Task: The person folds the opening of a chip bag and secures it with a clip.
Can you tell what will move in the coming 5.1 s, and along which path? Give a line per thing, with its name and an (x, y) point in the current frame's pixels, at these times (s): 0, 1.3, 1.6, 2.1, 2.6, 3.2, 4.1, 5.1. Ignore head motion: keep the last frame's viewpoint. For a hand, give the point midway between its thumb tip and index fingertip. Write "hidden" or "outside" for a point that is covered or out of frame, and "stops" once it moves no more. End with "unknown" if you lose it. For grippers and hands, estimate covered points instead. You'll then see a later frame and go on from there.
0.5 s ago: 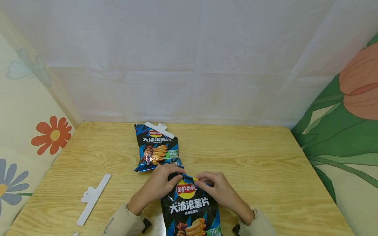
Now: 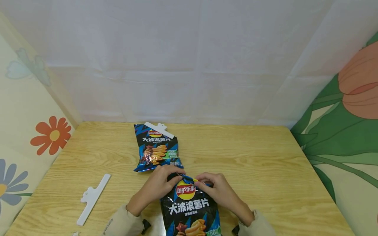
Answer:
left hand: (190, 176) (173, 173) (167, 173) (156, 174) (148, 172) (137, 174) (119, 177) (104, 183)

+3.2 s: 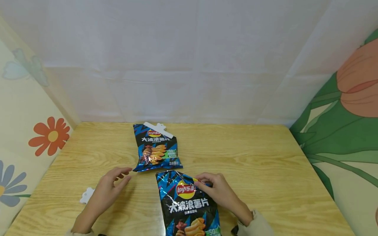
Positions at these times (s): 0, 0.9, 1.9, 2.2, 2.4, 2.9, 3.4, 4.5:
white plastic bag clip: (89, 196) (89, 196) (89, 196) (89, 196) (89, 196) (93, 200) (96, 198) (101, 189)
left hand: (136, 174) (118, 178) (103, 184) (101, 186) (100, 188) (98, 189) (101, 186) (102, 182)

